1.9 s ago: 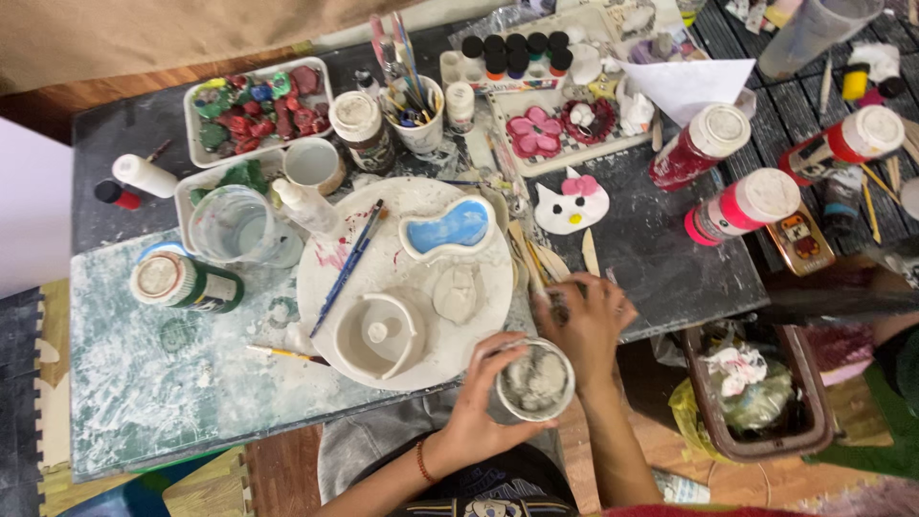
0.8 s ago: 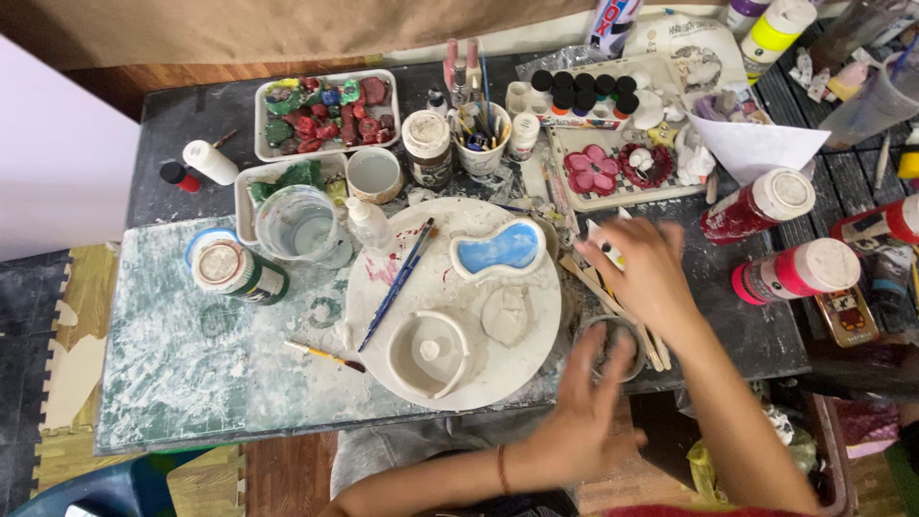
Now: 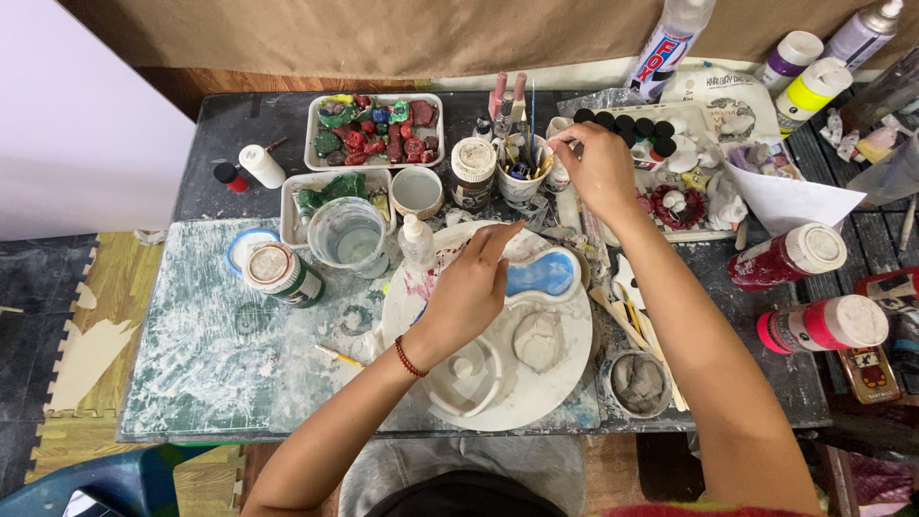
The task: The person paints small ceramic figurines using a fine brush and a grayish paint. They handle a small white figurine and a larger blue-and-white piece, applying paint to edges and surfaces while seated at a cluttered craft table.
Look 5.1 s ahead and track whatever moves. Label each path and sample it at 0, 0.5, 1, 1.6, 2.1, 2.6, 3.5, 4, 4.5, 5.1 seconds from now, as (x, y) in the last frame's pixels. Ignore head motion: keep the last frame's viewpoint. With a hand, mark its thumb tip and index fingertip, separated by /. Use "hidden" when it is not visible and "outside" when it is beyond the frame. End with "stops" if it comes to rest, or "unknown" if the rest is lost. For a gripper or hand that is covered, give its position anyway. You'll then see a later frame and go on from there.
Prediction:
thin yellow paintbrush: (546, 155) (550, 150) (609, 213) (674, 381) (747, 440) (678, 418) (665, 417) (678, 415) (686, 428) (637, 406)
left hand: (500, 266)/(518, 223) (495, 261)/(508, 221) (532, 261)/(520, 212) (605, 398)/(610, 387) (651, 450)/(656, 371) (643, 420)/(624, 340) (642, 420)/(627, 340) (645, 419)/(629, 340) (573, 468)/(582, 402) (557, 389)/(549, 323)
right hand: (554, 147)/(559, 144) (555, 138)/(563, 137) (679, 202)/(668, 207) (658, 378)/(648, 366) (740, 439)/(736, 426) (672, 420)/(686, 413) (655, 414)/(665, 408) (685, 419)/(684, 419) (695, 435)/(698, 439) (644, 428)/(644, 414)

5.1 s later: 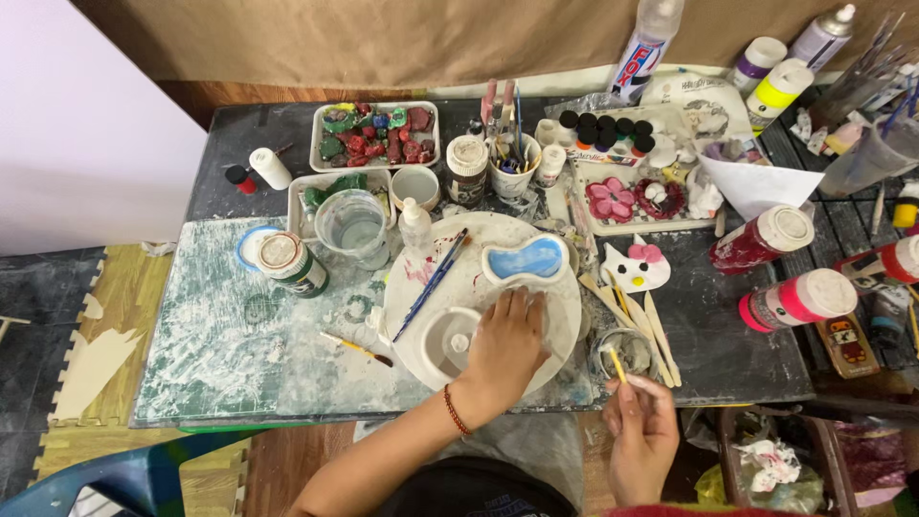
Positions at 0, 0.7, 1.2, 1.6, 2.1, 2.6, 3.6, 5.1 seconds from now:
thin yellow paintbrush: (619, 371) (616, 360) (579, 311) (583, 310) (610, 359) (569, 395) (562, 405) (538, 402)
flat gray clay piece: hidden hidden (530, 305) (525, 301) (545, 328) (530, 361) (510, 374) (506, 367)
left hand: (544, 357)/(536, 295) (529, 336)/(527, 286) (526, 324)/(537, 286) (511, 320)/(534, 288) (535, 332)/(543, 306) (532, 380)/(531, 344) (516, 384)/(514, 363) (515, 381)/(510, 356)
right hand: (625, 390)/(626, 378) (625, 379)/(622, 364) (586, 340)/(583, 324) (590, 338)/(583, 323) (614, 370)/(620, 361) (565, 398)/(577, 387) (564, 406)/(573, 398) (537, 415)/(549, 415)

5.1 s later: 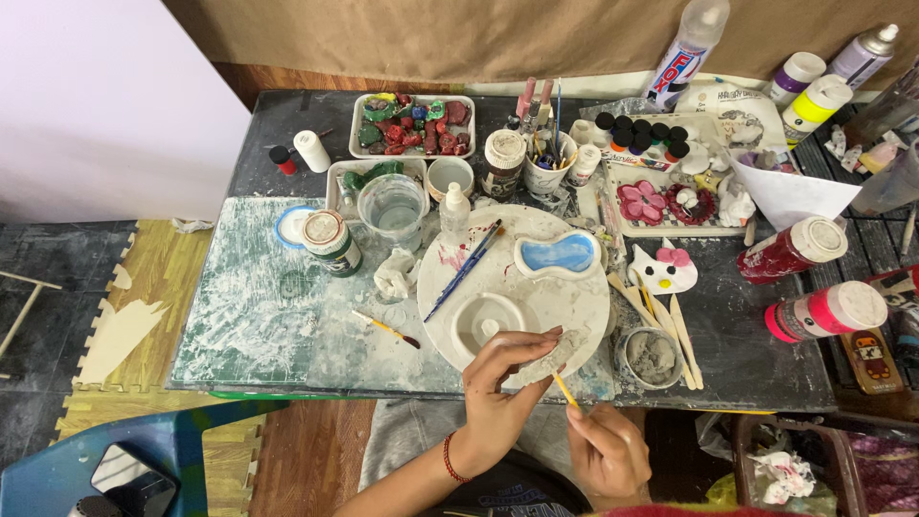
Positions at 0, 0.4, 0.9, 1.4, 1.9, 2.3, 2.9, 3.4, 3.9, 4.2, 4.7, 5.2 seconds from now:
thin yellow paintbrush: (570, 398) (580, 403) (573, 413) (576, 412) (566, 406) (560, 400) (559, 404) (543, 399) (538, 391) (542, 396) (549, 394) (540, 391)
flat gray clay piece: (550, 358) (553, 358) (548, 360) (546, 360) (526, 357) (518, 358) (516, 354) (496, 347) (499, 349) (500, 351) (499, 347) (509, 347)
left hand: (552, 375)/(551, 349) (554, 376)/(552, 350) (548, 373)/(549, 347) (550, 372)/(550, 350) (532, 368)/(533, 345) (528, 365)/(524, 343) (525, 362)/(521, 339) (504, 355)/(499, 329) (510, 358)/(502, 332) (512, 358)/(505, 333) (510, 354)/(503, 331) (516, 354)/(510, 333)
right hand: (567, 411)/(581, 411) (574, 408)/(588, 406) (570, 414)/(587, 411) (577, 414)/(582, 405) (567, 409)/(575, 400) (563, 403)/(569, 396) (561, 405)/(567, 398) (536, 401)/(552, 397) (540, 398)/(550, 396) (541, 396)/(551, 388) (547, 393)/(558, 387) (543, 393)/(550, 385)

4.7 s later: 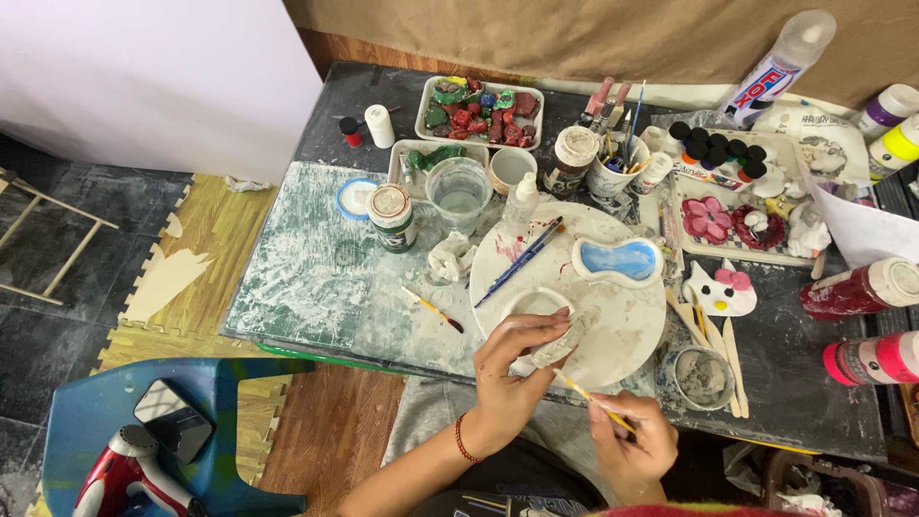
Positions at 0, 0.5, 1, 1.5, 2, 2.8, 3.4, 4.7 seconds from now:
flat gray clay piece: (553, 346) (564, 348) (563, 348) (566, 351) (564, 356) (565, 355) (565, 356) (568, 364)
left hand: (562, 355)/(561, 330) (569, 356)/(568, 334) (567, 358)/(567, 334) (569, 364)/(572, 338) (572, 365)/(572, 341) (574, 365)/(576, 341) (573, 364)/(574, 342) (580, 371)/(577, 352)
right hand: (590, 400)/(604, 396) (585, 399)/(593, 392) (587, 398)/(596, 392) (594, 403)/(600, 398) (602, 396)/(594, 395) (596, 411)/(602, 404) (598, 407)/(600, 403) (609, 405)/(607, 402)

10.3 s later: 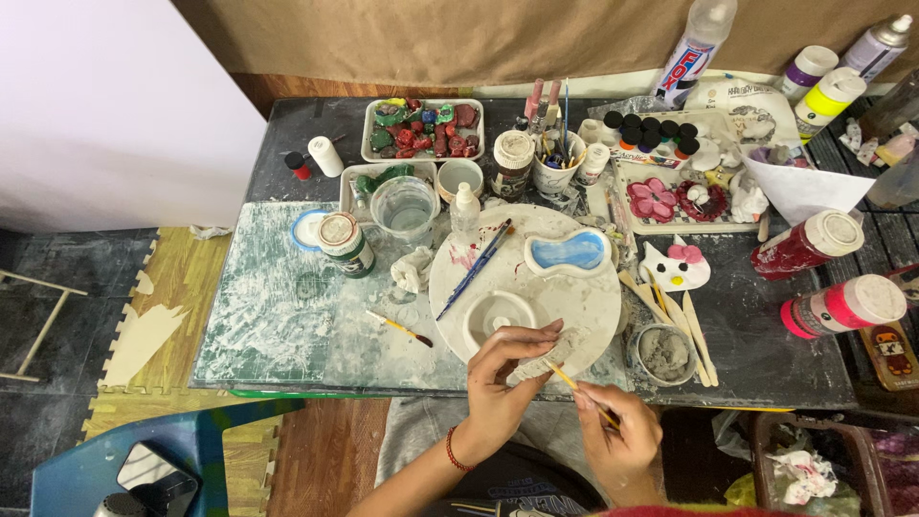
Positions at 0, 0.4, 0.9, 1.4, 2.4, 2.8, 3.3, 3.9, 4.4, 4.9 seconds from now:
thin yellow paintbrush: (580, 392) (607, 405) (706, 399) (694, 393) (700, 386) (696, 389) (713, 377) (691, 379) (702, 385) (650, 378)
flat gray clay piece: (541, 359) (555, 364) (635, 352) (625, 342) (623, 344) (622, 344) (625, 343) (625, 344) stops
left hand: (554, 371)/(548, 353) (567, 373)/(564, 353) (632, 365)/(637, 341) (623, 357)/(628, 332) (622, 357)/(623, 337) (622, 358)/(622, 338) (623, 357)/(624, 339) (623, 357)/(625, 339) stops
right hand: (582, 396)/(595, 388) (609, 405)/(620, 403) (707, 400)/(708, 392) (693, 388)/(697, 386) (719, 387)/(703, 392) (701, 393)/(701, 391) (729, 379)/(717, 382) (688, 381)/(695, 374) (714, 399)/(706, 398) (648, 392)/(657, 378)

